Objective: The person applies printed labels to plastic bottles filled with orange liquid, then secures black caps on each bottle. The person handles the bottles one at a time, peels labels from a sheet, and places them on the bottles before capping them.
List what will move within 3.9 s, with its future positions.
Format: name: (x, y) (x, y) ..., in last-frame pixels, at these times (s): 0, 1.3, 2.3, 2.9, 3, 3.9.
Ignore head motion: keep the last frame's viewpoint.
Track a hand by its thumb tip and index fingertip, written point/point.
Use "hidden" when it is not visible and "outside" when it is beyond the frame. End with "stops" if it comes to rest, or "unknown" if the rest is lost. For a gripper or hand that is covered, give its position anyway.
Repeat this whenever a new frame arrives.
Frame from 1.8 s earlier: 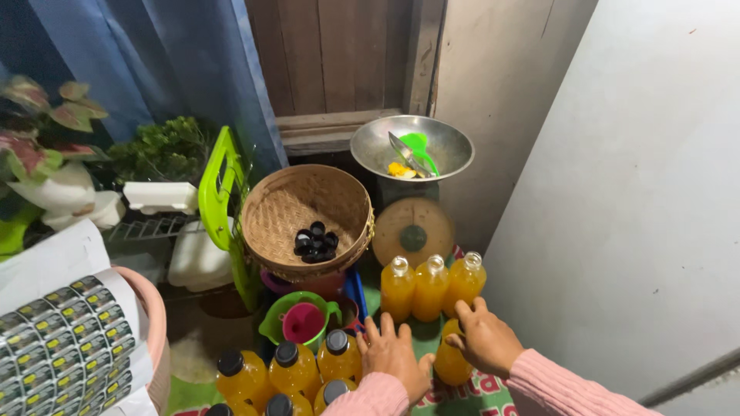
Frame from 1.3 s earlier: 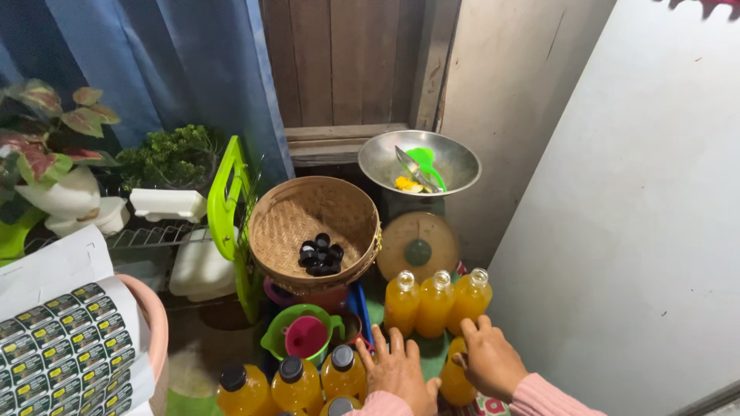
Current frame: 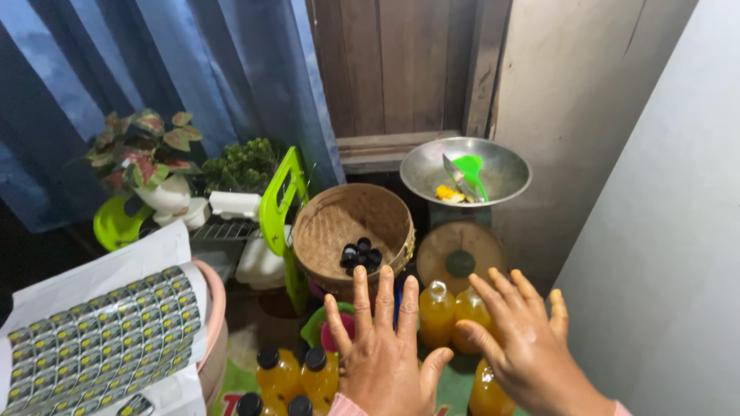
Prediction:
black-capped bottle of orange liquid: (489, 393) (476, 351) (421, 391) (309, 381) (271, 373) (79, 356)
left hand: (447, 355)/(409, 273) outside/(419, 310) (425, 396)/(423, 358) (244, 401)/(296, 350) (190, 390)/(249, 345) outside/(21, 333)
right hand: (467, 333)/(476, 276) (457, 322)/(467, 298) (425, 335)/(405, 299) (349, 313)/(318, 310) (297, 330)/(282, 324) outside/(84, 412)

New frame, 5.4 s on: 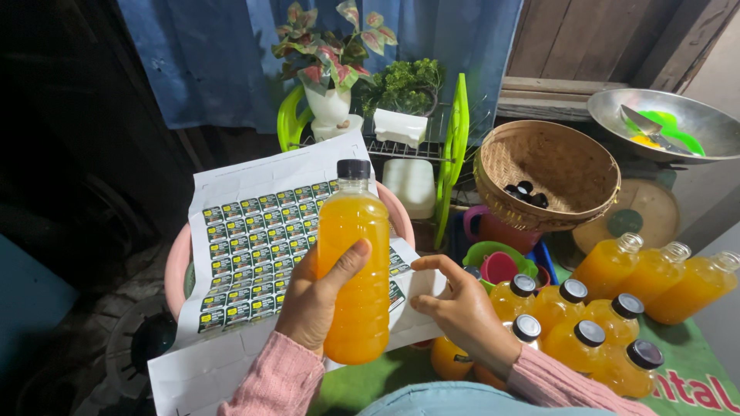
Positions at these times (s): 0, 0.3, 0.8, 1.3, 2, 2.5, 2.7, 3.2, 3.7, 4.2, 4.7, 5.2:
black-capped bottle of orange liquid: (354, 269) (355, 272) (356, 272) (355, 271) (349, 265) (371, 261) (367, 257) (356, 254) (371, 263) (475, 282) (656, 288) (697, 279)
small printed label sticker: (394, 296) (394, 296) (396, 292) (395, 290) (433, 308) (459, 321) (461, 319) (459, 322) (471, 306) (534, 288) (625, 279) (706, 272)
left hand: (362, 246)/(366, 233) (363, 251)/(366, 236) (365, 250)/(367, 236) (362, 250)/(365, 235) (350, 240)/(356, 227) (373, 237)/(376, 228) (367, 235)/(372, 222) (355, 230)/(362, 219) (374, 241)/(379, 227) (474, 249)/(490, 246) (661, 251)/(671, 264) (690, 238)/(699, 253)
right hand: (413, 303)/(413, 271) (409, 300)/(413, 272) (403, 296)/(421, 262) (396, 299)/(405, 281) (417, 293)/(412, 287) (440, 269)/(432, 269) (458, 273)/(449, 271) (475, 304)/(478, 298) (487, 305)/(485, 294) (541, 281)/(536, 280) (674, 278)/(654, 263) (723, 283)/(698, 288)

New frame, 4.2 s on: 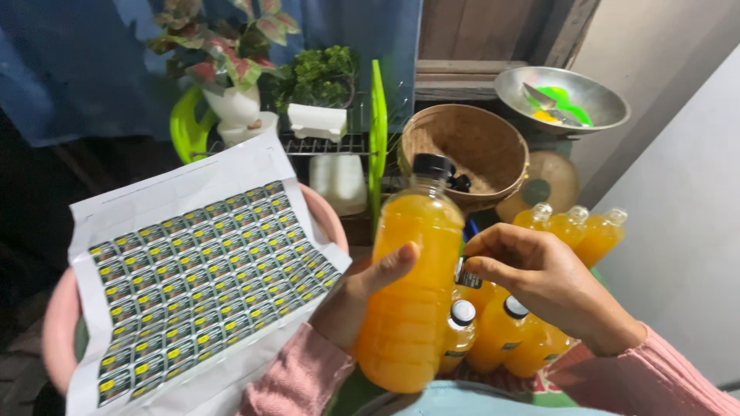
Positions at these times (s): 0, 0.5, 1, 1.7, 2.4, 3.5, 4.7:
black-capped bottle of orange liquid: (412, 281) (572, 258) (602, 240) (598, 260) (592, 277) (612, 286) (660, 287)
small printed label sticker: (468, 274) (538, 251) (594, 232) (599, 249) (638, 230) (640, 227) (652, 250)
left hand: (405, 249)/(422, 240) (573, 224)/(581, 233) (593, 205)/(601, 215) (597, 229)/(602, 247) (577, 237)/(603, 260) (588, 253)/(600, 261) (633, 249)/(637, 260)
right hand: (475, 265)/(470, 263) (584, 242)/(567, 230) (620, 238)/(602, 244) (607, 252)/(598, 260) (658, 241)/(637, 242) (645, 252)/(614, 233) (687, 242)/(635, 243)

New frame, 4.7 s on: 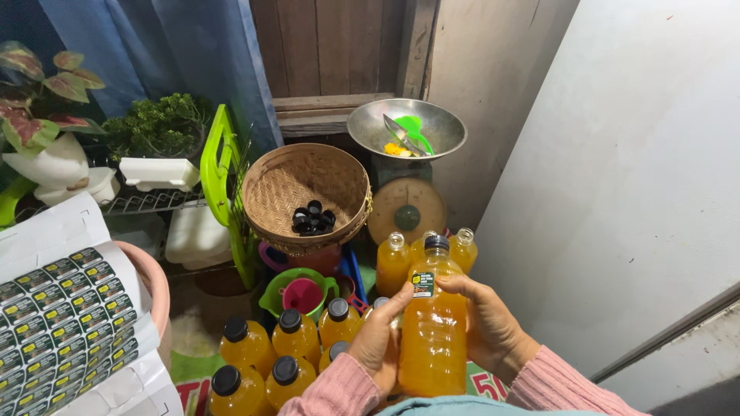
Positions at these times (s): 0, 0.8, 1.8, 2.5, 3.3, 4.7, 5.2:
black-capped bottle of orange liquid: (434, 321) (422, 324) (447, 301) (447, 299) (432, 317) (440, 319) (440, 322)
small printed label sticker: (423, 284) (452, 244) (477, 187) (467, 188) (456, 228) (456, 243) (454, 248)
left hand: (409, 284)/(429, 291) (385, 279)/(431, 290) (401, 270)/(435, 286) (456, 313)/(444, 283) (404, 272)/(448, 282) (439, 309)/(441, 296) (437, 292)/(441, 289)
right hand: (442, 276)/(418, 275) (423, 285)/(452, 250) (461, 235)/(473, 193) (451, 224)/(467, 195) (450, 282)/(453, 236) (467, 261)/(449, 250) (468, 267)/(444, 258)

